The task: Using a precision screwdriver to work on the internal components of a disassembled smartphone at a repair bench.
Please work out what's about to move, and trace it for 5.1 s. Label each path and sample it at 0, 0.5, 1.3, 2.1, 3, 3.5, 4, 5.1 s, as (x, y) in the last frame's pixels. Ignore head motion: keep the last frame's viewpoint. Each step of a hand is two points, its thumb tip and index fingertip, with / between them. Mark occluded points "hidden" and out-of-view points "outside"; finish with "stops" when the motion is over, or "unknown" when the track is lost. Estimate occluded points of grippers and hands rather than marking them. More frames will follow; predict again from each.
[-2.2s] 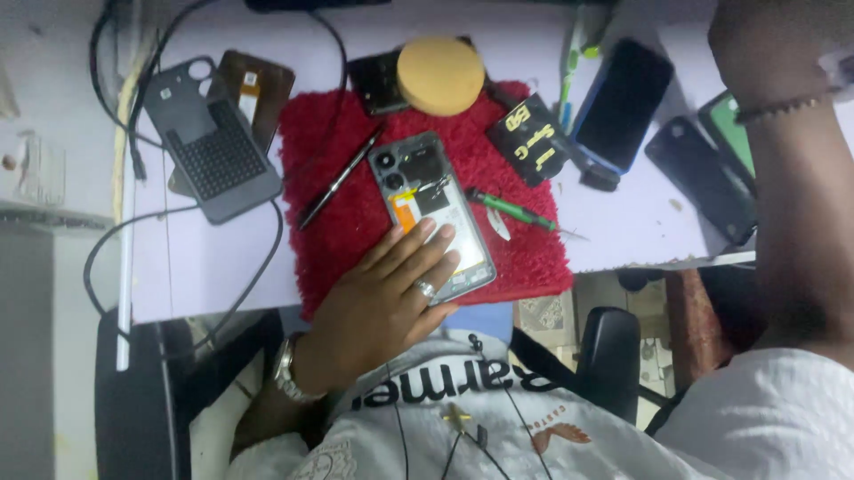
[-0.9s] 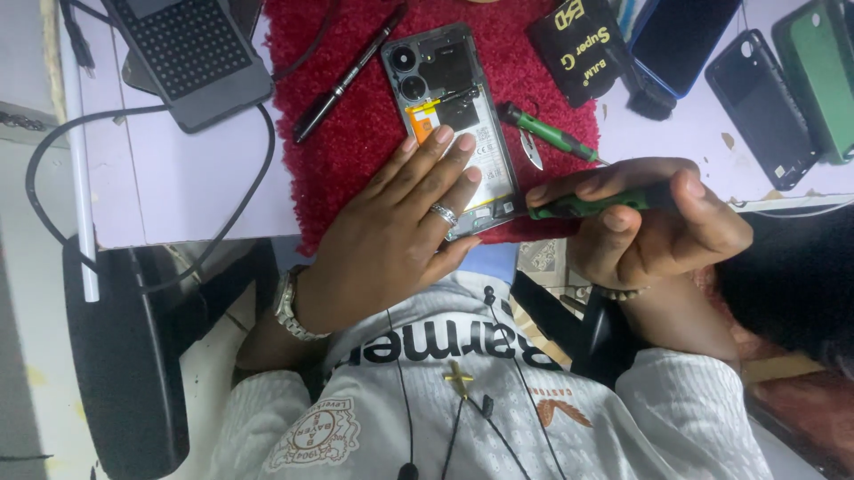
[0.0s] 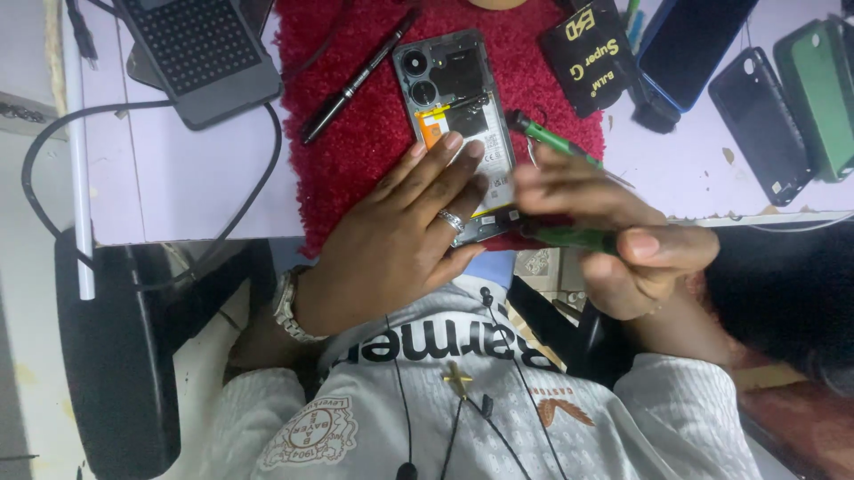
green and black precision screwdriver: (571, 237) (580, 236) (593, 214) (605, 208) (610, 206) (701, 153) (707, 147) (583, 204)
left hand: (488, 248)/(467, 201) (487, 249)/(478, 185) (490, 245)/(486, 178) (489, 245)/(485, 180) (489, 246)/(485, 182) (517, 266)/(514, 195) (581, 231)/(569, 174) (487, 264)/(471, 175)
right hand: (591, 279)/(609, 243) (581, 250)/(583, 233) (586, 237)/(664, 203) (606, 223)/(695, 191) (612, 216)/(700, 180) (702, 153)/(836, 118) (703, 150)/(840, 116) (586, 216)/(687, 187)

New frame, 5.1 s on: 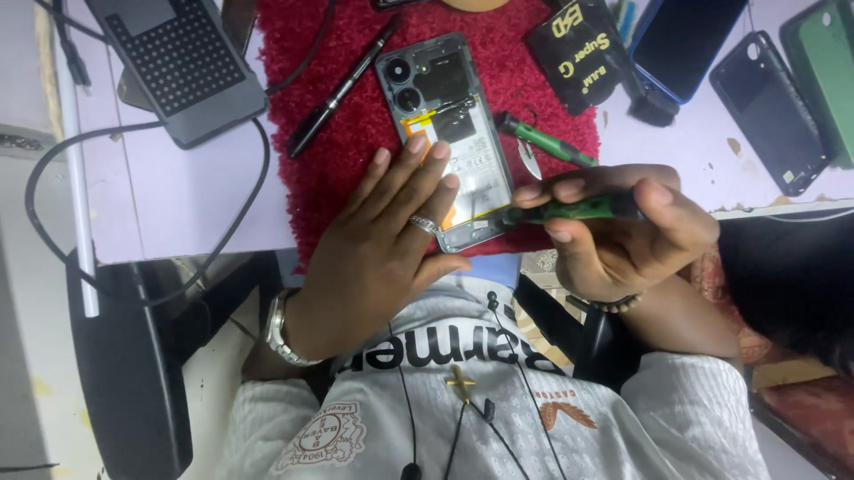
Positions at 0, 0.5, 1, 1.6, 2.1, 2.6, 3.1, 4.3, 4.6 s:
green and black precision screwdriver: (563, 209) (564, 207) (552, 210) (529, 234) (511, 238) (525, 221) (525, 240) (519, 252) (523, 246)
right hand: (570, 220)/(663, 190) (568, 217)/(661, 184) (555, 221)/(632, 186) (517, 269)/(579, 229) (498, 271)/(551, 230) (548, 229)/(567, 201) (511, 275)/(563, 241) (510, 279)/(557, 254) (519, 272)/(566, 238)

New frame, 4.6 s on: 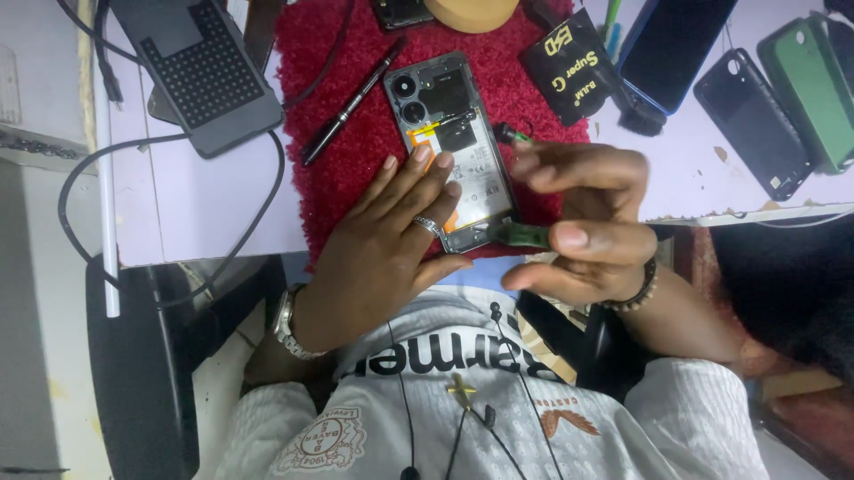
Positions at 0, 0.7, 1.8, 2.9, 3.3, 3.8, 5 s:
green and black precision screwdriver: (523, 235) (532, 221) (533, 222) (546, 227) (611, 219) (718, 219) (555, 219)
left hand: (476, 266)/(462, 189) (474, 267)/(461, 190) (477, 267)/(461, 189) (464, 219)/(471, 219) (490, 208)/(479, 221) (514, 181)/(534, 158) (467, 268)/(466, 221)
right hand: (520, 262)/(562, 223) (526, 243)/(573, 207) (553, 240)/(587, 211) (562, 238)/(607, 226) (632, 229)/(704, 216) (738, 236)/outside (581, 227)/(611, 195)

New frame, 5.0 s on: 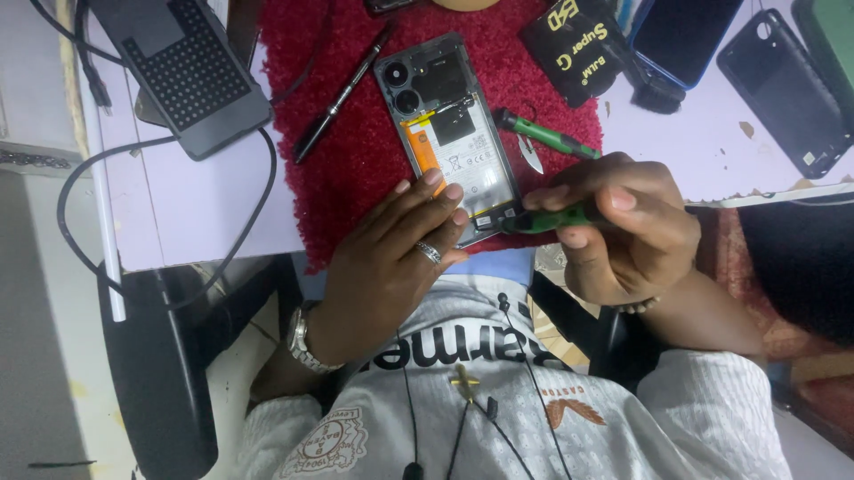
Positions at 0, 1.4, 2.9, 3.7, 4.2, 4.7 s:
green and black precision screwdriver: (554, 219) (525, 246) (518, 222) (525, 240) (546, 225) (560, 222)
right hand: (582, 225)/(612, 194) (549, 262)/(554, 242) (534, 232)/(546, 213) (536, 264)/(572, 237) (559, 230)/(596, 204) (576, 229)/(619, 201)

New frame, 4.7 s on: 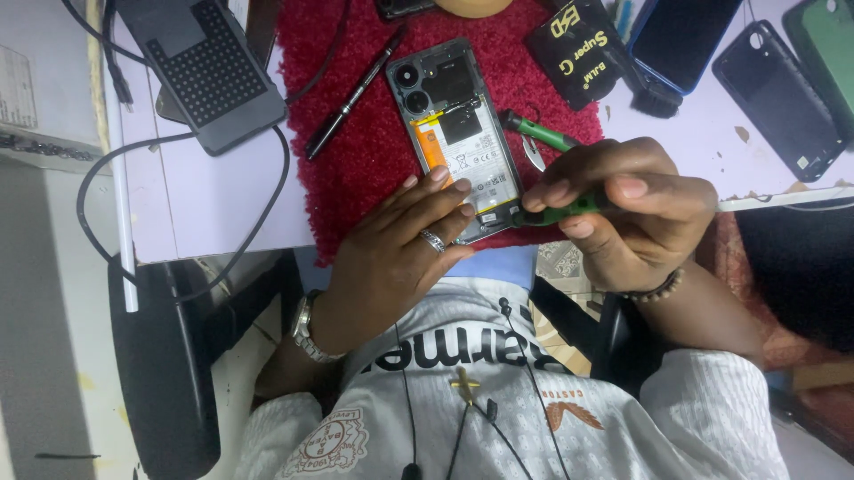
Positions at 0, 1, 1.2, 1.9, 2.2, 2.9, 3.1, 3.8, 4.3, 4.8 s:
green and black precision screwdriver: (567, 209) (706, 164) (681, 189) (531, 205) (530, 205) (509, 206) (495, 234) (492, 229) (495, 236) (483, 243)
left hand: (475, 256)/(473, 212) (578, 234)/(564, 164) (529, 252)/(515, 177) (473, 246)/(452, 185) (474, 248)/(454, 186) (473, 247)/(456, 188) (473, 247)/(449, 201) (471, 244)/(455, 191) (471, 243)/(456, 184) (472, 245)/(452, 194)
right hand: (582, 218)/(624, 187) (719, 170)/(828, 159) (685, 199)/(790, 185) (555, 210)/(600, 178) (557, 207)/(599, 178) (537, 216)/(556, 185) (485, 254)/(530, 236) (490, 260)/(524, 240) (533, 251)/(512, 248) (479, 265)/(505, 254)

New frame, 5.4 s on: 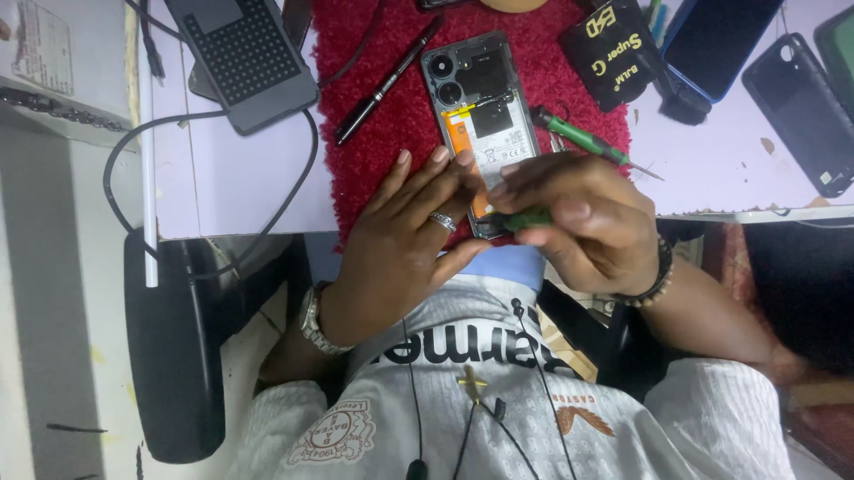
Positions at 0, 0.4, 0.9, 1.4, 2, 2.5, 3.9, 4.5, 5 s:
green and black precision screwdriver: (526, 219) (528, 201) (541, 199) (541, 214) (572, 199) (692, 138) (560, 208) (555, 215) (534, 246)
left hand: (491, 245)/(479, 189) (493, 244)/(482, 185) (494, 246)/(481, 180) (493, 245)/(482, 182) (493, 247)/(483, 184) (577, 228)/(591, 169) (507, 247)/(493, 179) (508, 244)/(492, 178) (501, 234)/(491, 185)
right hand: (531, 240)/(558, 199) (527, 222)/(576, 165) (557, 210)/(593, 172) (563, 239)/(595, 204) (594, 209)/(647, 184) (705, 150)/(806, 117) (576, 221)/(641, 185) (552, 230)/(623, 194) (546, 267)/(557, 266)

